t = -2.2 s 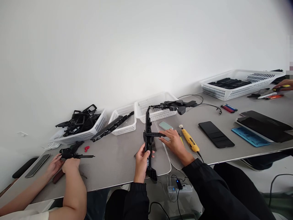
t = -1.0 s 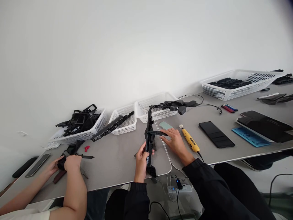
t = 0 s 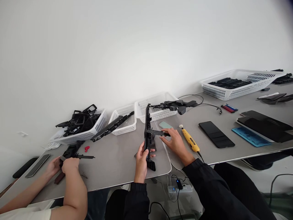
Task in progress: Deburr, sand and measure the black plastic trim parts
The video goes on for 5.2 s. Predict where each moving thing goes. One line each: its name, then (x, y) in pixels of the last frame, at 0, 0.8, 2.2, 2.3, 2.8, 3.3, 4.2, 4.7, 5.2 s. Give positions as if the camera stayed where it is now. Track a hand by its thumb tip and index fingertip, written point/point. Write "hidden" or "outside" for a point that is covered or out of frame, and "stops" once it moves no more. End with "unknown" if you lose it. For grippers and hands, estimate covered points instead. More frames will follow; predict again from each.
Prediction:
long black plastic trim part: (148, 137) (149, 134) (148, 131) stops
left hand: (148, 148)/(145, 140) (151, 149)/(151, 143) (150, 148)/(146, 142) stops

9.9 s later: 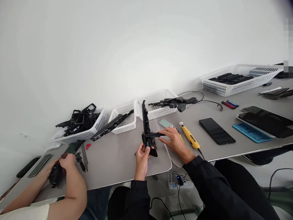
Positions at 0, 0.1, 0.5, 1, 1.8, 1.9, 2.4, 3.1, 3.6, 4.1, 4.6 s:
long black plastic trim part: (146, 128) (146, 128) (147, 129) (147, 129) (146, 129) (146, 129) (146, 129) (147, 129) (147, 129) (147, 130) (139, 128)
dark vernier caliper: (156, 134) (156, 134) (156, 135) (156, 135) (156, 135) (156, 135) (156, 135) (156, 135) (156, 134) (160, 130) (158, 129)
right hand: (158, 136)/(157, 133) (159, 136)/(157, 133) (160, 136)/(158, 133) (161, 136)/(158, 133) (159, 136)/(156, 133) (159, 136)/(157, 133) (159, 136)/(157, 133) (158, 136)/(157, 133) (159, 137)/(157, 133) (163, 132)/(163, 128) (163, 134)/(163, 130)

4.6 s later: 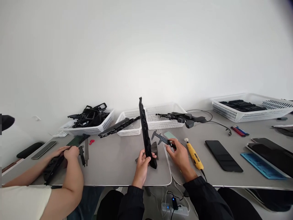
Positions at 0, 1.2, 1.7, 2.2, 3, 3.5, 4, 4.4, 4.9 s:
long black plastic trim part: (146, 134) (148, 140) (149, 145) (148, 151) (152, 173) (152, 182) (153, 187) (148, 188) (149, 194)
dark vernier caliper: (164, 139) (163, 147) (165, 150) stops
yellow and black utility knife: (185, 153) (185, 153) (174, 154) (177, 156) (178, 160) (174, 159) (173, 163) stops
left hand: (151, 156)/(150, 151) (151, 156)/(150, 155) (148, 152)/(150, 155) (151, 157)/(151, 149) (156, 158)/(156, 148) (159, 168)/(159, 150) (156, 157)/(156, 157) (153, 154)/(154, 149) (152, 153)/(153, 157)
right hand: (167, 145)/(168, 141) (166, 149)/(163, 142) (178, 164)/(171, 158) (178, 160)/(175, 152) (174, 162)/(174, 156) (174, 162)/(172, 158) (173, 166)/(170, 161) stops

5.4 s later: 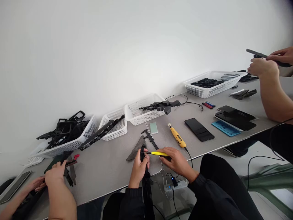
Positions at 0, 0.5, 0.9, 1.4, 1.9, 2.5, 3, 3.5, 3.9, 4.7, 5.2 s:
left hand: (148, 154)/(148, 152) (147, 155)/(148, 153) (141, 150)/(145, 149) (144, 153)/(147, 152) (146, 158)/(148, 146) stops

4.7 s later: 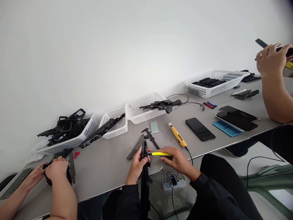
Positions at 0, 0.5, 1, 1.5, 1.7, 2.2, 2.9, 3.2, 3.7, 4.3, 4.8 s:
long black plastic trim part: (145, 185) (145, 186) (145, 184) (143, 179) (142, 178) (145, 178) (146, 178) (146, 178) (146, 178) (145, 177) (146, 173)
left hand: (148, 156)/(148, 144) (148, 158)/(148, 144) (149, 157)/(147, 143) (142, 150)/(143, 145) (141, 153)/(144, 143) (142, 150)/(145, 145) (149, 153)/(149, 147) (148, 153)/(148, 146) (148, 153)/(148, 145) (148, 152)/(148, 146) (142, 149)/(143, 144)

